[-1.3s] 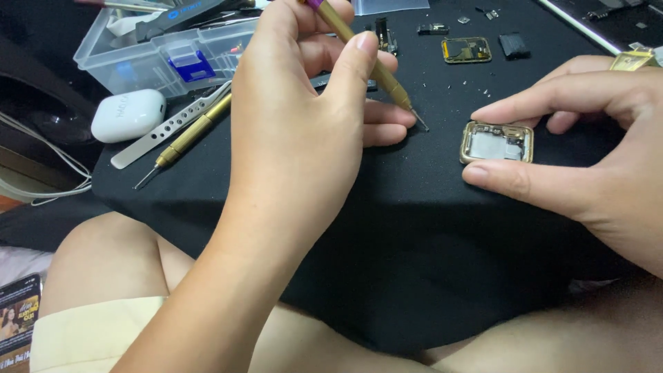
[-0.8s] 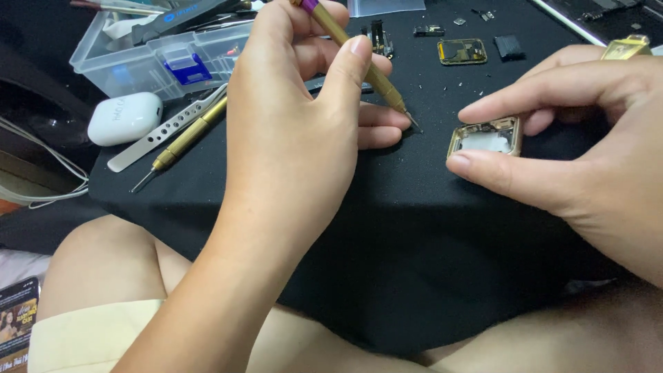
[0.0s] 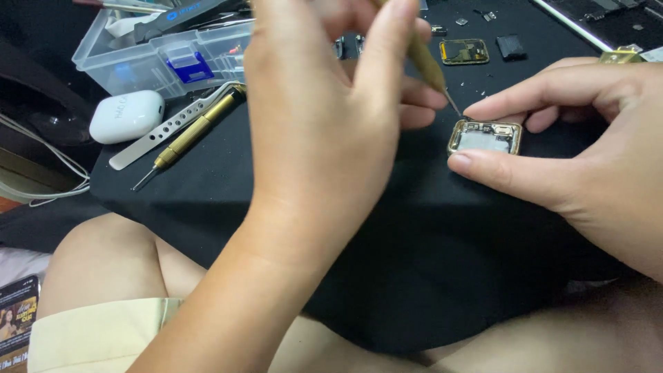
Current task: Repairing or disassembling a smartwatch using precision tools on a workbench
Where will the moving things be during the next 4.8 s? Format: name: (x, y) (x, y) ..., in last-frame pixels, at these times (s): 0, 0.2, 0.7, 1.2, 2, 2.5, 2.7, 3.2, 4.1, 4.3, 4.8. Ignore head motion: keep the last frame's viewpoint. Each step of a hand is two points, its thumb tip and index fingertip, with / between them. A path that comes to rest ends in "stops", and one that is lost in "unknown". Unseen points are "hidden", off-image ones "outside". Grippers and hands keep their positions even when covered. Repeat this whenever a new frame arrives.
gold screwdriver with purple cap: (416, 48) (439, 50) (443, 53) (444, 53) (443, 57) (448, 59) (452, 60) (450, 59) (458, 49) (454, 48) (451, 45)
left hand: (397, 12)/(359, 9) (428, 17)/(388, 12) (453, 23)/(421, 28) (459, 26)/(431, 21) (468, 35)/(441, 31) (468, 39)/(446, 35) (461, 31)/(439, 26) (470, 19)/(448, 14) (473, 20)/(431, 19) (468, 19)/(431, 17) (462, 31)/(431, 22)

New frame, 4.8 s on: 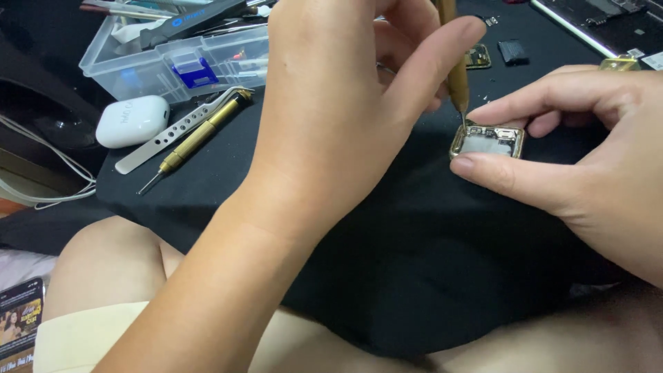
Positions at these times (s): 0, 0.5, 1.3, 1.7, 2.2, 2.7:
gold screwdriver with purple cap: (454, 50) (469, 49) (437, 54) (431, 57) stops
left hand: (464, 36)/(434, 27) (467, 41)/(442, 33) (459, 33)/(420, 30) (457, 30)/(416, 34) (455, 29)/(415, 34) (452, 23)/(409, 24)

